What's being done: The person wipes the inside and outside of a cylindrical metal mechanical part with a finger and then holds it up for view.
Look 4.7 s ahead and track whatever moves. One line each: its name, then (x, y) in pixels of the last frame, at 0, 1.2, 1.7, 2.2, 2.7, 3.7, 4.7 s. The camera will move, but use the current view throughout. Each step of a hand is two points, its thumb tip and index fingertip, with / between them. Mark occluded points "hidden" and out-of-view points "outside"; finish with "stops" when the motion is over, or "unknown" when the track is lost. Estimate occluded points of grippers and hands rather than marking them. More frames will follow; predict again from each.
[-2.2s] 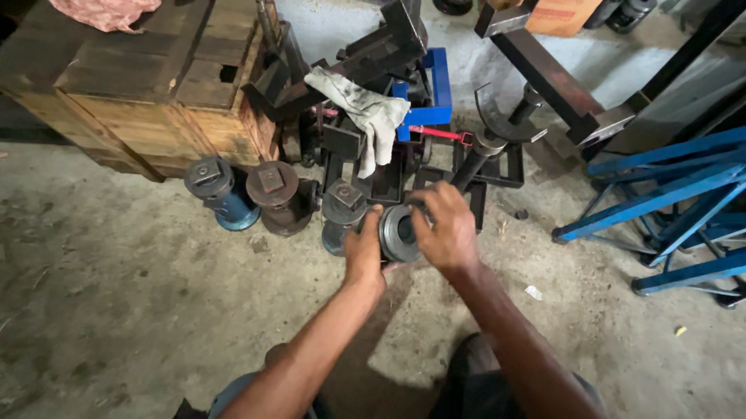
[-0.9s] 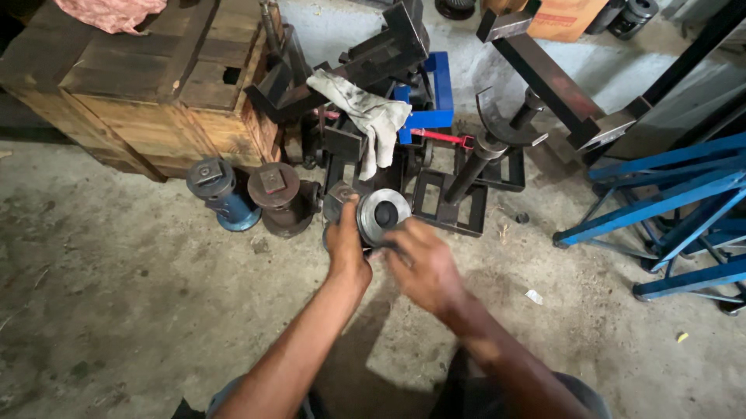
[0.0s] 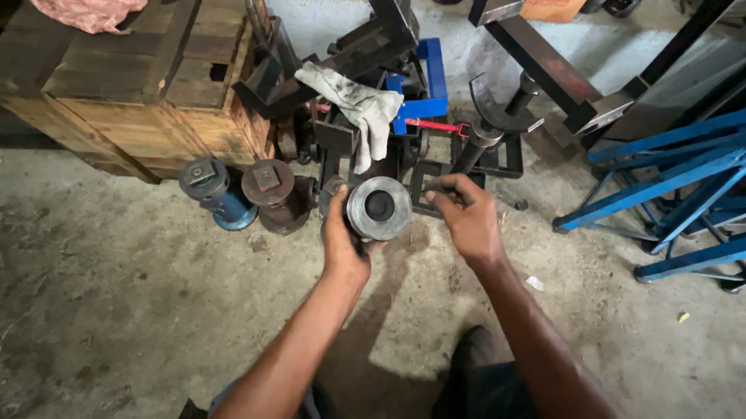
cylindrical metal piston: (379, 209) (407, 229) (419, 221) (426, 219) (407, 224) (370, 205) (364, 203)
small dark piece of sandpaper: (429, 192) (430, 194) (436, 178) (440, 172) (431, 171) (415, 201) (396, 217)
left hand: (339, 191)/(362, 191) (371, 205)/(396, 201) (380, 202)/(409, 209) (389, 198)/(426, 211) (382, 198)/(401, 197) (373, 191)/(348, 187) (374, 190)/(342, 186)
right hand: (430, 195)/(430, 188) (437, 196)/(437, 189) (446, 177)/(444, 173) (447, 172)/(445, 169) (437, 173)/(437, 166) (418, 205)/(416, 198) (402, 228)/(398, 218)

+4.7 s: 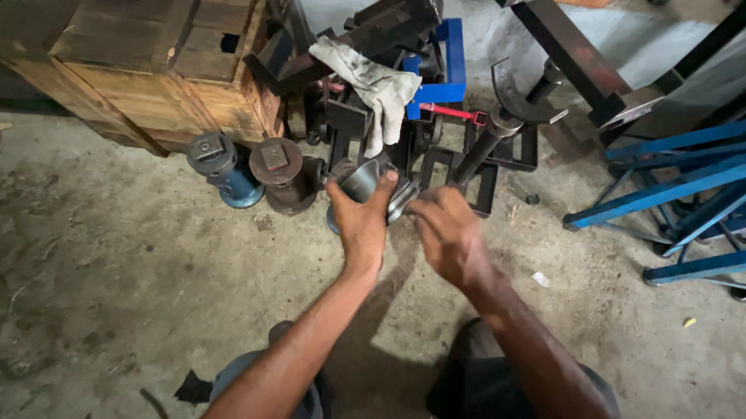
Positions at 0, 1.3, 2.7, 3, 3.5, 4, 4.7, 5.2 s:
cylindrical metal piston: (378, 189) (379, 188) (377, 186) (397, 185) (381, 191) (381, 192) (372, 191) (333, 186)
small dark piece of sandpaper: (410, 205) (412, 203) (415, 204) (420, 217) (433, 188) (447, 181) (435, 183) (392, 204)
left hand: (390, 175)/(355, 169) (395, 174)/(350, 169) (392, 176)/(357, 167) (395, 175)/(376, 161) (343, 173)/(371, 164) (341, 176)/(376, 166) (331, 181)/(361, 171) (289, 178)/(320, 164)
right hand: (416, 217)/(413, 206) (424, 216)/(418, 205) (422, 214)/(419, 200) (421, 222)/(416, 203) (442, 189)/(438, 181) (456, 182)/(453, 172) (448, 184)/(449, 176) (401, 203)/(398, 197)

